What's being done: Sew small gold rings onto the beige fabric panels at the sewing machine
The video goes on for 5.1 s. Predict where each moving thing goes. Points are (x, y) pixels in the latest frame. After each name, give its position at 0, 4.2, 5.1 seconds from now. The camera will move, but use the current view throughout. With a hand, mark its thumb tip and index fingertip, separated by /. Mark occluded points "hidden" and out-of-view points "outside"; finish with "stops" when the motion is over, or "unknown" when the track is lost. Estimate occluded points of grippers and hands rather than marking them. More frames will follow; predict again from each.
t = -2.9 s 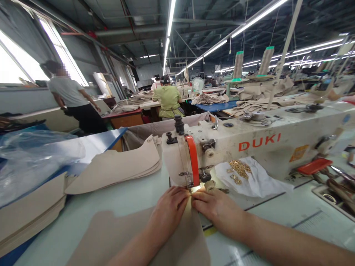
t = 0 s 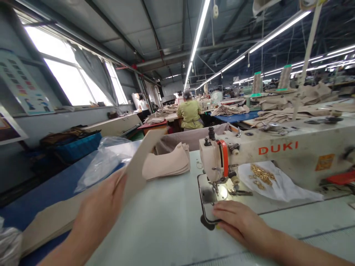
beige fabric panel: (133, 174) (158, 162) (158, 162)
right hand: (221, 225)/(212, 217) (250, 172)/(248, 174) (255, 179)/(250, 174)

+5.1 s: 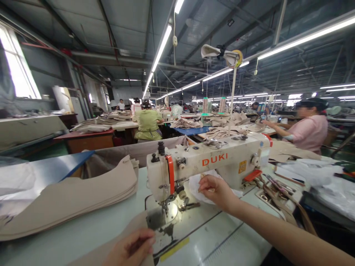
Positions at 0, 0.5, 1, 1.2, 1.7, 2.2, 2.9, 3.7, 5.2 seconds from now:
small gold ring: (200, 189) (160, 235) (159, 236) (159, 237) (159, 239) (157, 237) (155, 250) (159, 240) (162, 231)
small beige fabric tab: hidden (157, 239) (158, 239) (158, 240) (156, 244) (155, 241) (154, 255) (156, 245) (156, 233)
right hand: (203, 192)/(198, 189) (163, 238)/(165, 233) (165, 235)/(160, 238) (167, 235)/(160, 239) (164, 241)/(159, 246) (157, 244)/(162, 240) (153, 264)/(160, 247) (159, 241)/(166, 242) (162, 238)/(162, 240)

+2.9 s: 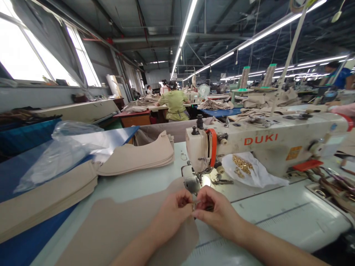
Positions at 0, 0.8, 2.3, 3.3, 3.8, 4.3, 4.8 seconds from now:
beige fabric panel: (128, 228) (134, 223) (140, 239) (142, 239) (141, 240) (144, 235) (145, 235)
small gold ring: (194, 205) (197, 199) (197, 193) (197, 194) (197, 191) hidden hidden
small beige fabric tab: (193, 208) (195, 202) (193, 194) (195, 192) stops
left hand: (192, 209)/(192, 208) (198, 201)/(192, 199) (190, 208)/(190, 195) (193, 198)/(196, 199) (193, 197)/(196, 204) stops
right hand: (194, 214)/(198, 205) (198, 200)/(203, 202) (197, 198)/(198, 200) (198, 197)/(199, 199) (198, 196)/(200, 200) (203, 201)/(201, 204) (204, 202)/(201, 203)

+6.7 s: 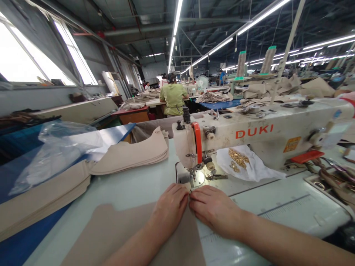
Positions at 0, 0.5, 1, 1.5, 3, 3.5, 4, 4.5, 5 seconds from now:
beige fabric panel: (133, 231) (132, 235) (144, 213) (150, 202) (145, 213) (146, 212) (147, 207) (144, 209) (122, 247)
left hand: (187, 194)/(190, 200) (186, 197)/(191, 199) (192, 184)/(196, 187) (191, 178)/(196, 181) (190, 179)/(195, 181) (190, 185)/(195, 181) (189, 183)/(194, 178) (190, 182)/(194, 178) (179, 216)/(182, 191)
right hand: (192, 211)/(190, 209) (193, 212)/(192, 210) (198, 199)/(198, 197) (199, 192)/(197, 191) (199, 192)/(195, 190) (198, 198)/(197, 197) unknown

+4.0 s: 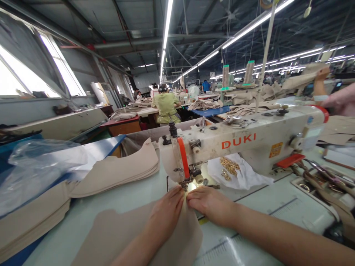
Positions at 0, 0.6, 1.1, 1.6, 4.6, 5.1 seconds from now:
beige fabric panel: (133, 233) (131, 236) outside (50, 215) (112, 171) (112, 171)
beige fabric panel: (32, 213) (32, 213) (32, 213) (32, 213) outside outside
left hand: (181, 198)/(187, 192) (182, 197)/(186, 192) (171, 239)/(173, 208) (14, 243)/(40, 215) unknown

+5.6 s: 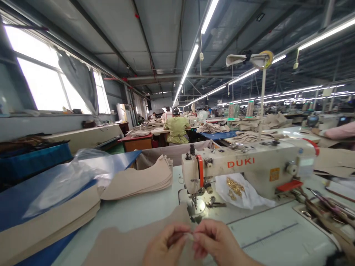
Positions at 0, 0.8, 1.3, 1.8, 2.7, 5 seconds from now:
beige fabric panel: (139, 245) hidden hidden (161, 223) (136, 245) hidden
small gold ring: hidden hidden hidden (232, 185) (198, 218) (195, 213)
small beige fabric tab: (189, 236) hidden hidden hidden (195, 221) (193, 216)
right hand: (190, 237)/(192, 243) (234, 195)/(233, 198) (236, 191)/(233, 195) (233, 188)/(231, 190) (199, 213)/(198, 211) (200, 218)/(196, 215)

